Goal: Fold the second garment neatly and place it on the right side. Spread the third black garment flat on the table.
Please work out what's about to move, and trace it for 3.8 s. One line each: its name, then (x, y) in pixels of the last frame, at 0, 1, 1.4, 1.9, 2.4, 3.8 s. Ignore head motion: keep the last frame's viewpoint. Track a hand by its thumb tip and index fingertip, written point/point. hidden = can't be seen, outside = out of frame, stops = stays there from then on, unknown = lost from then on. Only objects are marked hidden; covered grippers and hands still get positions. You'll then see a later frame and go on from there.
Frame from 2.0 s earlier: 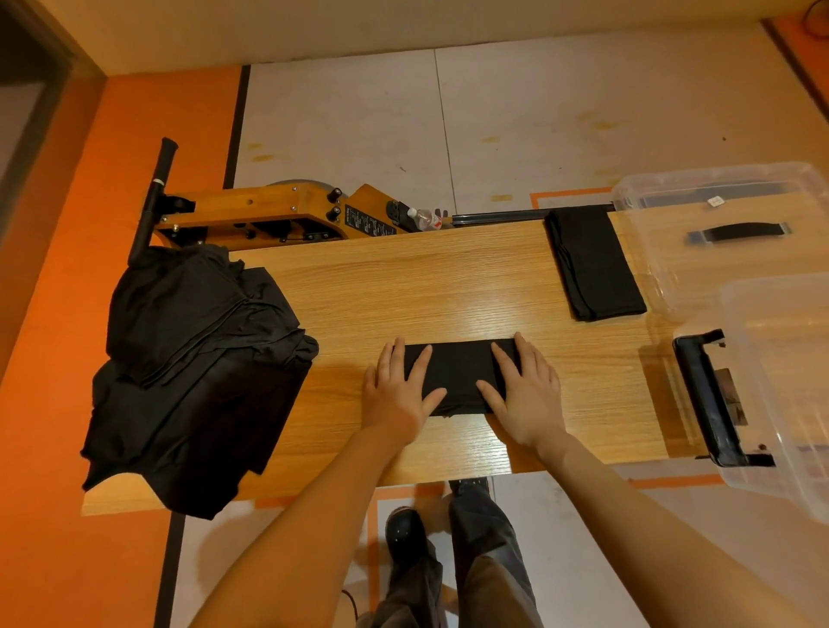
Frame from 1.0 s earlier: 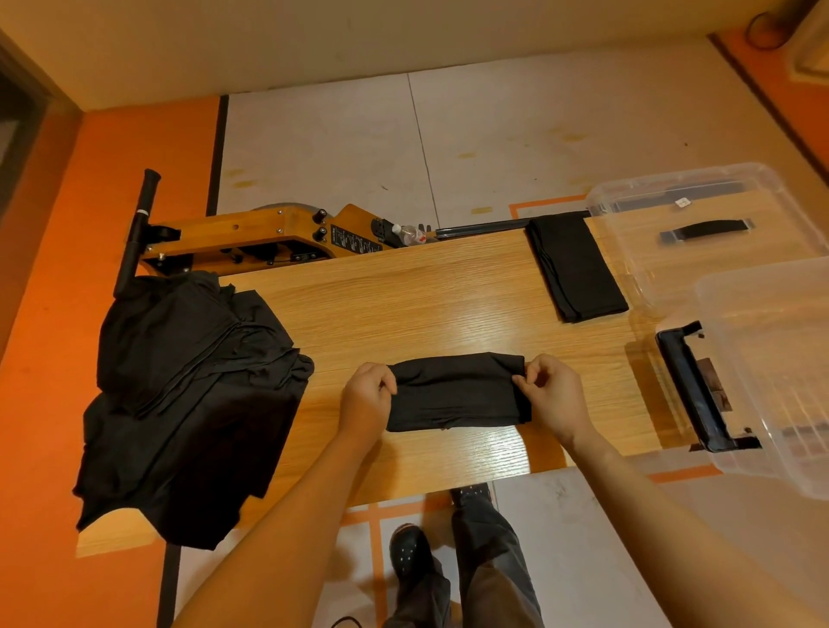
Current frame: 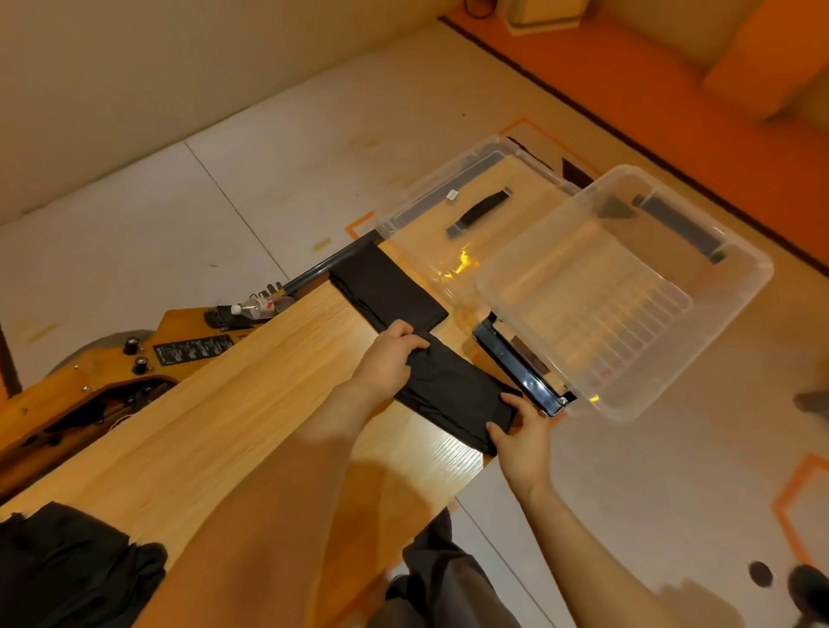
folded black garment: (453, 391) (470, 399) (468, 396) (443, 371) stops
left hand: (402, 361)/(426, 339) (421, 364)/(440, 335) (418, 360)/(432, 334) (338, 353)/(341, 320) (128, 418)/(108, 385) outside
right hand: (488, 427)/(499, 396) (494, 442)/(518, 418) (499, 434)/(523, 415) (413, 406)/(431, 374) (219, 394)/(224, 356) outside

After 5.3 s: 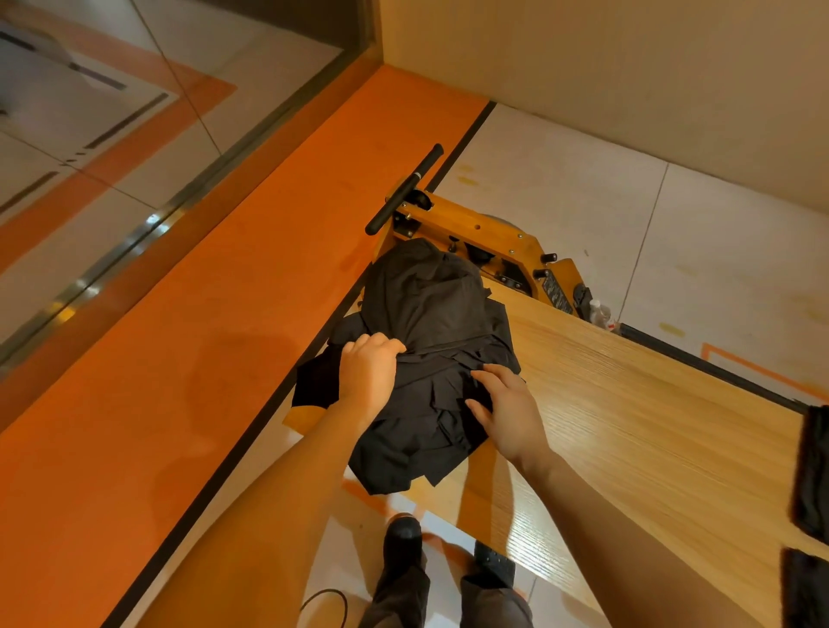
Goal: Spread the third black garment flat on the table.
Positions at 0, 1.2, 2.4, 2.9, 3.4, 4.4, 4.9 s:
black sleeveless top: (434, 330) (430, 334) (472, 327) (461, 325) (458, 327) (463, 352) (469, 344)
left hand: (385, 359)/(397, 350) (438, 399)/(419, 368) (458, 325)/(456, 323) (469, 336)/(473, 325) (448, 340)/(446, 341) (403, 361)/(404, 355) (430, 364)/(406, 365)
right hand: (470, 400)/(474, 370) (461, 369)/(455, 360) (534, 308)/(532, 319) (481, 347)/(478, 331) (496, 327)/(493, 332) (541, 335)/(536, 339) (567, 315)/(563, 313)

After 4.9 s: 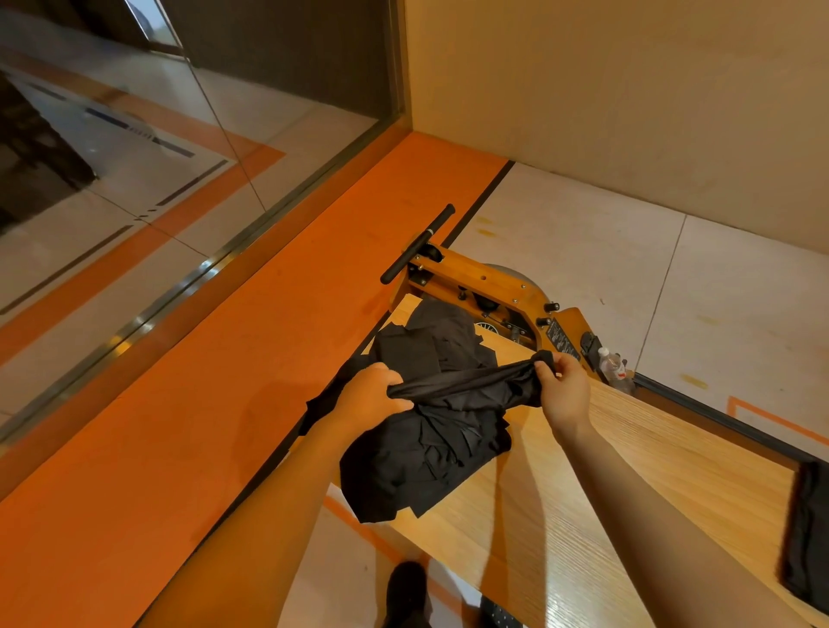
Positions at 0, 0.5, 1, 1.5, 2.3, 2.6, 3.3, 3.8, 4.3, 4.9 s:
black sleeveless top: (456, 386) (458, 383) (456, 373) (474, 362) (675, 364) (748, 350) outside (721, 435) (650, 511) (619, 562)
left hand: (413, 401)/(390, 401) (402, 381)/(384, 389) (375, 358)/(378, 354) (400, 335)/(404, 331) (577, 227)/(574, 217) (637, 172)/(638, 167) (685, 116)/(684, 113) (563, 326)/(570, 325) (493, 443)/(500, 446) (450, 532)/(452, 535)
right hand: (538, 362)/(535, 360) (550, 368)/(545, 367) (548, 360)/(539, 368) (572, 348)/(558, 353) outside outside outside outside outside outside

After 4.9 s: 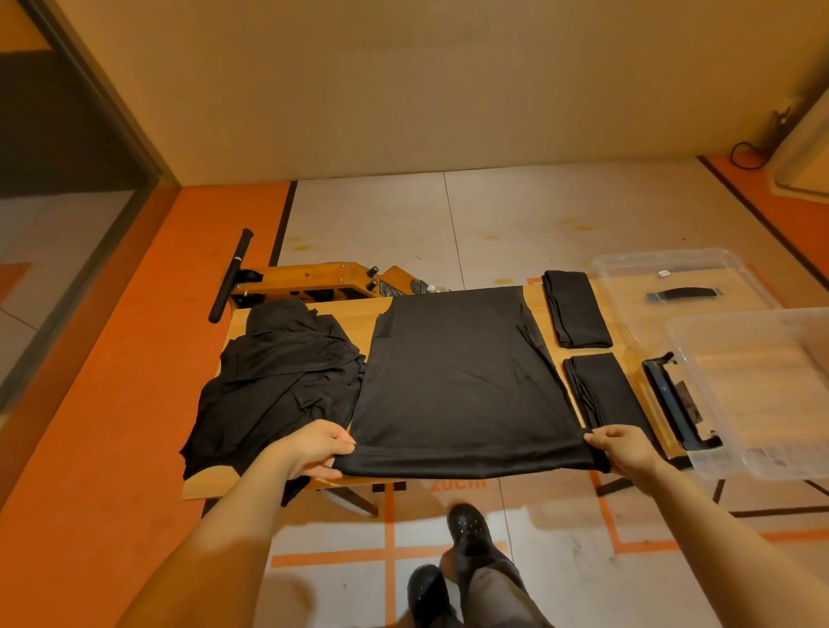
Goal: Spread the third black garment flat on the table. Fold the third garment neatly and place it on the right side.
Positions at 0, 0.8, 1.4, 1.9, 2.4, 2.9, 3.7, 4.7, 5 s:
black sleeveless top: (464, 386) (464, 369) (467, 363) (464, 361) (464, 364) (464, 366) (465, 349) (464, 343) (458, 358)
left hand: (350, 447)/(354, 450) (361, 364)/(365, 364) (409, 391)/(401, 365) (467, 406)/(458, 362) (467, 407)/(456, 364) (387, 362)/(378, 352) (367, 317)/(364, 317) (440, 373)/(420, 332) (441, 400)/(415, 355)
right hand: (587, 439)/(591, 453) (566, 368)/(563, 368) (540, 362)/(537, 361) (513, 361)/(524, 347) (510, 366)/(522, 343) (546, 362)/(551, 350) (556, 321)/(566, 311) (474, 352)/(499, 333) (473, 382)/(496, 348)

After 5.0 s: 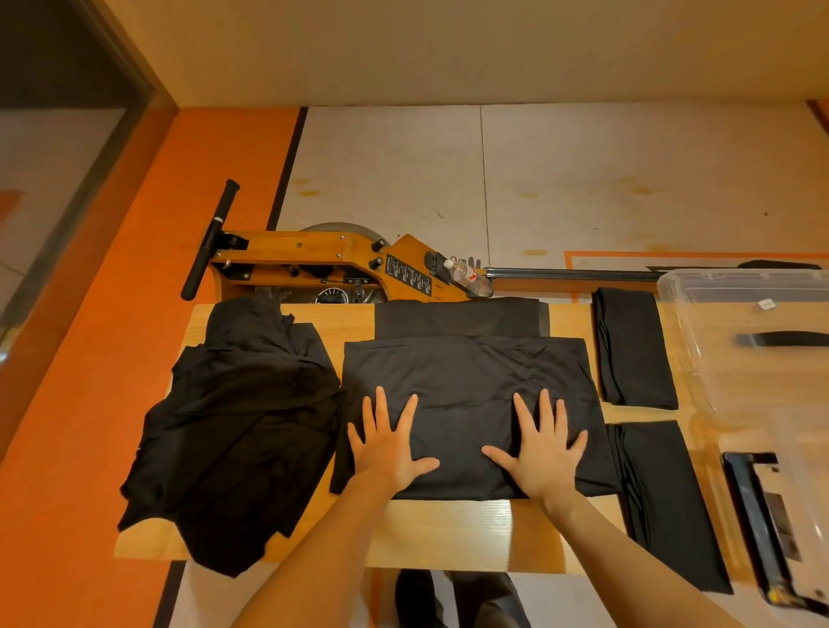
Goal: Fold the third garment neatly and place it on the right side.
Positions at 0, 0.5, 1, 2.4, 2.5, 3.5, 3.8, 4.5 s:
black sleeveless top: (466, 404) (459, 443) (461, 464) (464, 468) (464, 469) (461, 428) (461, 424) (459, 419)
left hand: (438, 459)/(412, 393) (426, 514)/(401, 440) (429, 530)/(403, 456) (337, 398)/(340, 400) (341, 404)/(340, 400) (339, 326)/(334, 316) (337, 326)/(331, 318) (438, 425)/(420, 392)
right hand: (482, 442)/(519, 393) (474, 495)/(514, 438) (475, 514)/(515, 457) (588, 405)/(590, 403) (591, 402)/(592, 399) (593, 335)/(594, 331) (584, 326)/(586, 322) (467, 427)/(480, 399)

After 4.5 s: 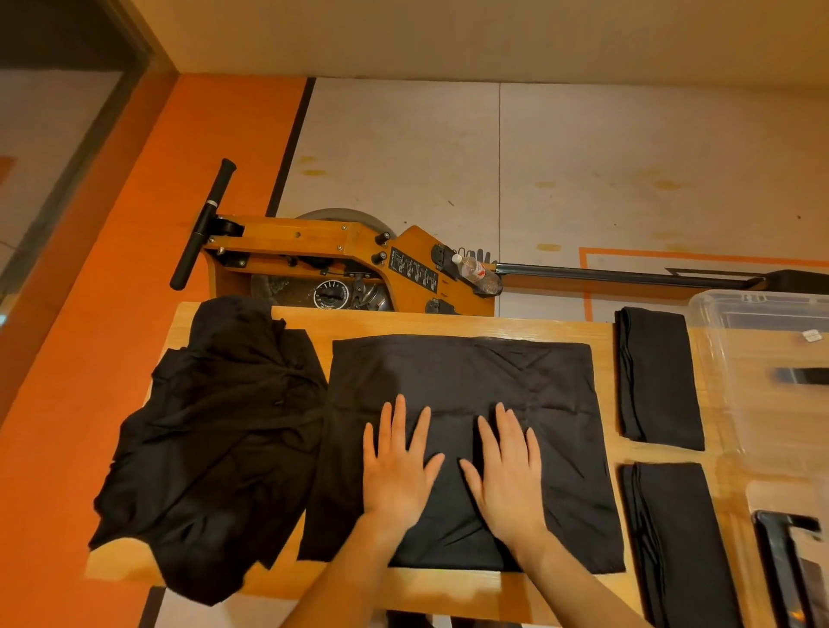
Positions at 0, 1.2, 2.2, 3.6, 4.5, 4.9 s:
black sleeveless top: (460, 447) (465, 459) (461, 467) (463, 476) (474, 398) (477, 392)
left hand: (437, 453)/(418, 413) (376, 552)/(358, 499) (312, 549)/(300, 541) (302, 559)/(315, 534) (338, 353)/(333, 356) (475, 394)/(468, 393)
right hand: (468, 457)/(484, 424) (558, 554)/(586, 513) (617, 572)/(622, 572) (619, 587)/(616, 570) (602, 368)/(603, 369) (524, 396)/(523, 396)

